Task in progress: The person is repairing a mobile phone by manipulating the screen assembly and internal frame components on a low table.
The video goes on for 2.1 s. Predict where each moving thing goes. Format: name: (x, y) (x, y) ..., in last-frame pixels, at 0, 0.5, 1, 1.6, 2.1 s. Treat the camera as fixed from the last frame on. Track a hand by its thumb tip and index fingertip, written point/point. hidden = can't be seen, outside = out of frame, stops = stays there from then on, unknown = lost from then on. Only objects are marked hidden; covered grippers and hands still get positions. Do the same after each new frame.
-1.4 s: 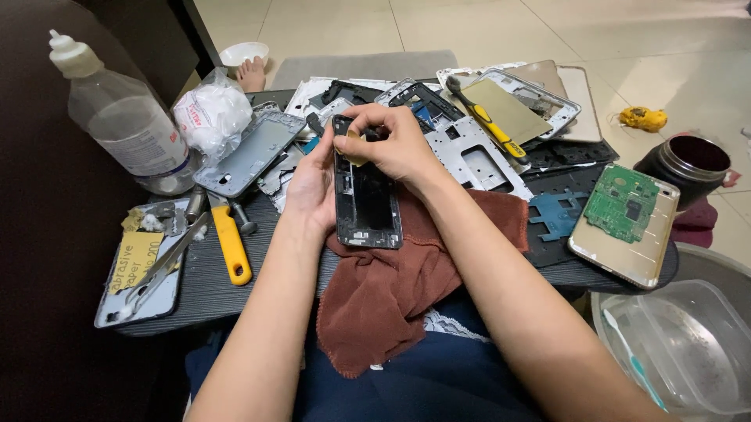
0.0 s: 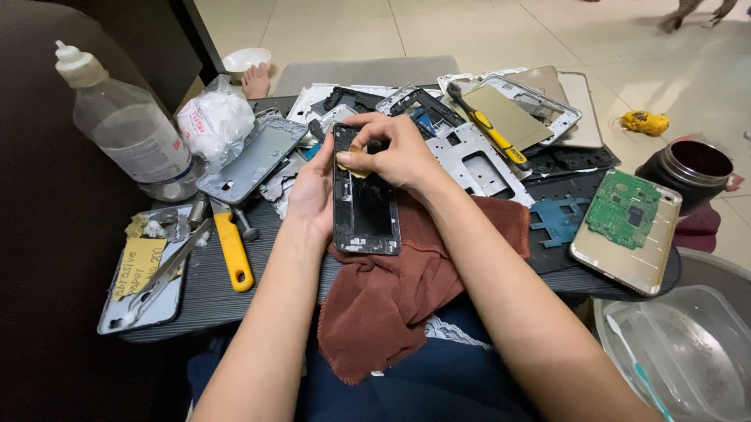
small yellow sandpaper piece: (356, 169) (357, 173) (355, 174) (356, 176) (386, 107)
right hand: (341, 162)/(350, 156) (341, 168)/(349, 157) (340, 170)/(347, 159) (339, 171)/(346, 158) (373, 107)/(386, 105)

